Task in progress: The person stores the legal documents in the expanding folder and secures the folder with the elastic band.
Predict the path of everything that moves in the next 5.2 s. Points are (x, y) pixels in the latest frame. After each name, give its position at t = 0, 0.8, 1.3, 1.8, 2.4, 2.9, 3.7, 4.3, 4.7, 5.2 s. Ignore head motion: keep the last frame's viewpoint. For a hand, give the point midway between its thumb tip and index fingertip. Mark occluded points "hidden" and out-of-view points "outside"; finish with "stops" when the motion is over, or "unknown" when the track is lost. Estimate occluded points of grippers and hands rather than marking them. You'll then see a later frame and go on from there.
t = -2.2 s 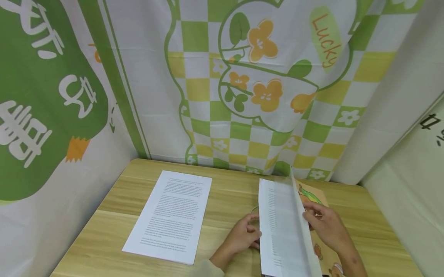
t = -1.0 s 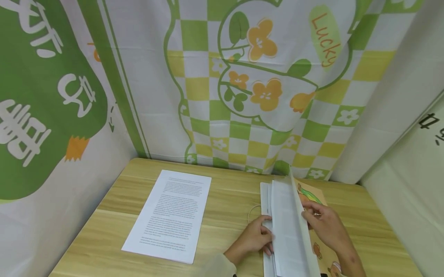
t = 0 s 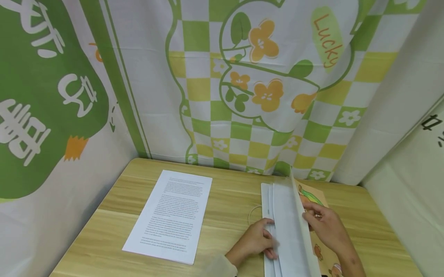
printed white paper document: (172, 214) (172, 214) (172, 214) (172, 214) (172, 214) (171, 214) (171, 214) (176, 216) (182, 221) (180, 219)
left hand: (279, 231) (251, 218) (216, 208) (181, 214) (166, 219) (163, 220) (161, 223) (160, 222) (162, 222) (163, 226)

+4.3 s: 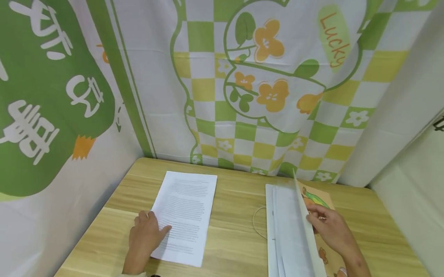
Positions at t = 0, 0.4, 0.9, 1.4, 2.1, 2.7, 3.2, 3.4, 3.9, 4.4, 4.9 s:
printed white paper document: (180, 215) (186, 221) (184, 219) (187, 223) (192, 226) (203, 220) (215, 219) (222, 219) (243, 221) (258, 222) (265, 221)
left hand: (164, 222) (167, 221) (168, 225) (167, 223) (169, 224) (181, 218) (192, 216) (198, 215) (217, 216) (232, 215) (239, 212)

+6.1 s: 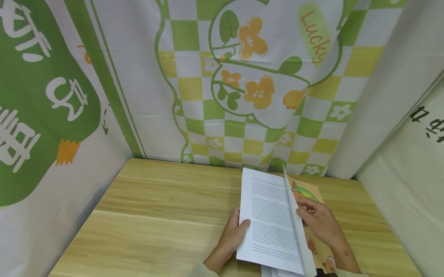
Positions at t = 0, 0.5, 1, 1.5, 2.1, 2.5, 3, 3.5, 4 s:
printed white paper document: (271, 219) (272, 220) (276, 222) (277, 222) (281, 223) (282, 223) (283, 223) stops
left hand: (251, 211) (247, 209) (252, 210) (256, 210) (264, 212) (267, 214) (271, 216) (273, 217) (276, 218)

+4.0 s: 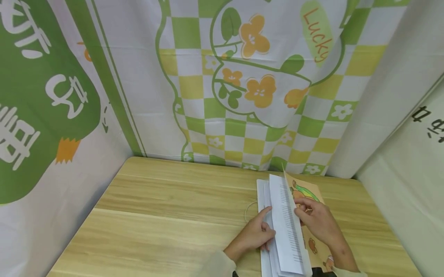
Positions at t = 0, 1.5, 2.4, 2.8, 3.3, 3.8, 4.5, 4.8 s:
orange cartoon expanding folder: (304, 229) (299, 226) (296, 227) stops
printed white paper document: (287, 224) (273, 225) hidden hidden hidden hidden hidden hidden
thin elastic band loop: (246, 212) (249, 219) (252, 219) (261, 215) (273, 215) (275, 220) (281, 220) hidden
left hand: (276, 218) (249, 229) (250, 223) (263, 215) (273, 215) (272, 219) (277, 218) (278, 217)
right hand: (295, 202) (277, 210) (288, 215) (294, 220) stops

